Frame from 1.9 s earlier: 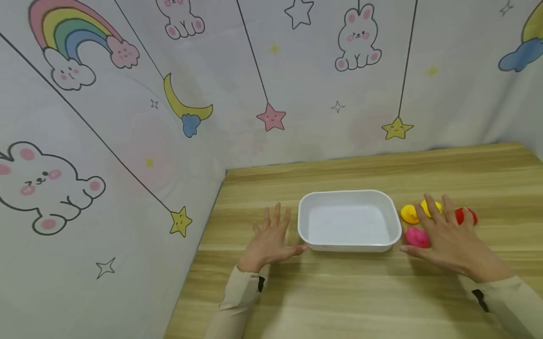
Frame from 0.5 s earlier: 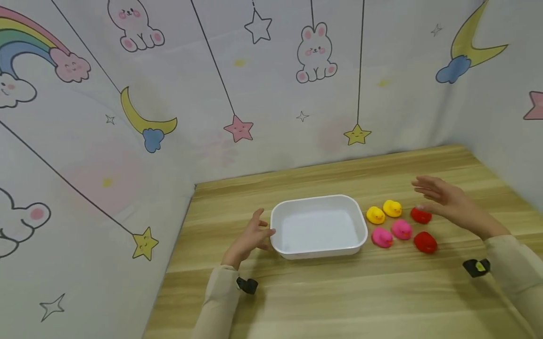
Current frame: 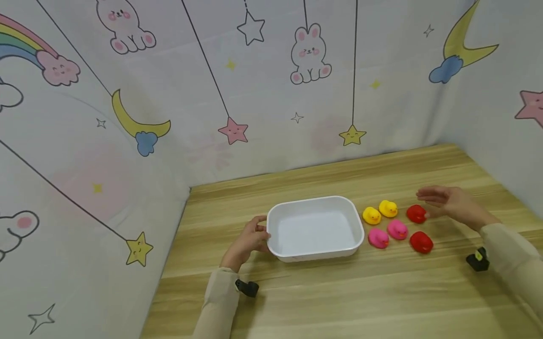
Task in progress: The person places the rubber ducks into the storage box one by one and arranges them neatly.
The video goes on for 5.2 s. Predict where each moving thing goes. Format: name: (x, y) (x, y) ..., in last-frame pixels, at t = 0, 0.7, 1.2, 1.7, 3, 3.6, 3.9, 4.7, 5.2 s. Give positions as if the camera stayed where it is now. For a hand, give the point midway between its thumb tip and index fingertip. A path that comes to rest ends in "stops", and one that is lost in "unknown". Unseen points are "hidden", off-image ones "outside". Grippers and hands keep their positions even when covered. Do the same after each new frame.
red rubber duck: (416, 214) (414, 209) (413, 196) (394, 189) (336, 175) (307, 182) (296, 187) (284, 207) (284, 216)
right hand: (412, 201) (403, 210) (404, 197) (384, 189) (329, 177) (301, 184) (290, 189) (277, 207) (278, 216)

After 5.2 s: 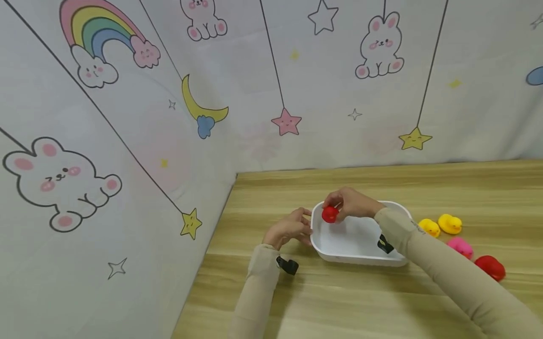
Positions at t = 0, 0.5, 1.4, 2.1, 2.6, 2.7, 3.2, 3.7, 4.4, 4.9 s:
red rubber duck: (330, 215) (331, 221) (332, 225) stops
right hand: (322, 214) (324, 222) (324, 222) (337, 204) (370, 199) (378, 198) (415, 200) (463, 217) (478, 255) (474, 255)

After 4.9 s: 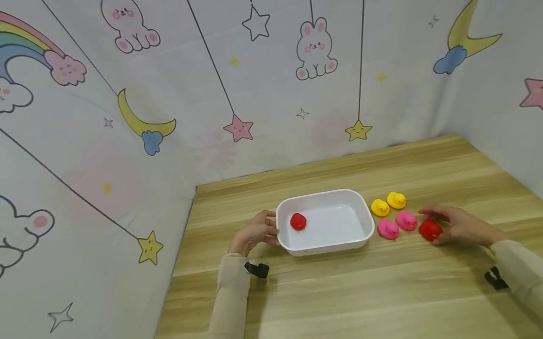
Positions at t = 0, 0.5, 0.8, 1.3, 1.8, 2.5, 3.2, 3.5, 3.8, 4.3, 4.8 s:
red rubber duck: (430, 230) (430, 209) (425, 201) (409, 188) (388, 179) (348, 178) (317, 189) (313, 196) (316, 207) (318, 215) (319, 219)
right hand: (418, 226) (421, 208) (415, 199) (399, 188) (379, 180) (341, 179) (312, 190) (307, 199) (311, 209) (313, 216) (314, 220)

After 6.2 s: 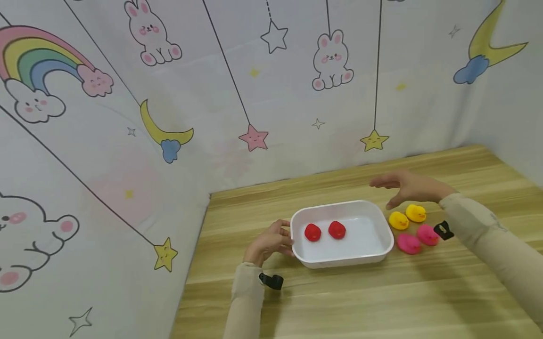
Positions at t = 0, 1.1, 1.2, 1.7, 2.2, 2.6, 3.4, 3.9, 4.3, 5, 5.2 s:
yellow rubber duck: (416, 214) (416, 214) (416, 214) (414, 212) (415, 205) (413, 196) (381, 196) (363, 202) (357, 210) (358, 223) (359, 225)
right hand: (370, 196) (411, 209) (410, 210) (407, 214) (406, 207) (403, 197) (373, 196) (355, 202) (350, 211) (352, 224) (354, 224)

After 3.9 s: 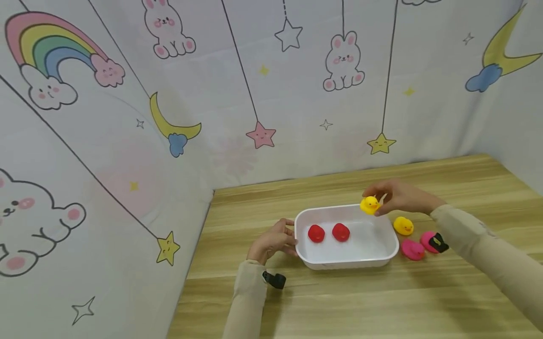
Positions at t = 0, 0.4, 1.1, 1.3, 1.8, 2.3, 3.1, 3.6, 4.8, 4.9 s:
yellow rubber duck: (370, 205) (364, 213) (363, 226) (364, 228) stops
pink rubber duck: (431, 242) (431, 242) (431, 242) (431, 242) (431, 242) (431, 242) (431, 242) (431, 242) (433, 222) (431, 220)
right hand: (361, 205) (356, 214) (357, 227) (358, 227) (358, 225) (366, 215) (409, 211) (431, 229) (420, 219) (417, 216)

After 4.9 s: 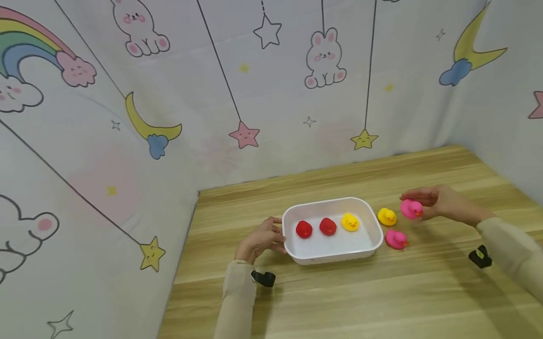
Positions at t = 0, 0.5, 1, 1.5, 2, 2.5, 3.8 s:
pink rubber duck: (411, 209) (391, 201) (366, 198) (336, 205) (313, 216) (300, 236) (304, 251)
right hand: (399, 206) (381, 201) (356, 198) (328, 204) (304, 218) (293, 240) (299, 251)

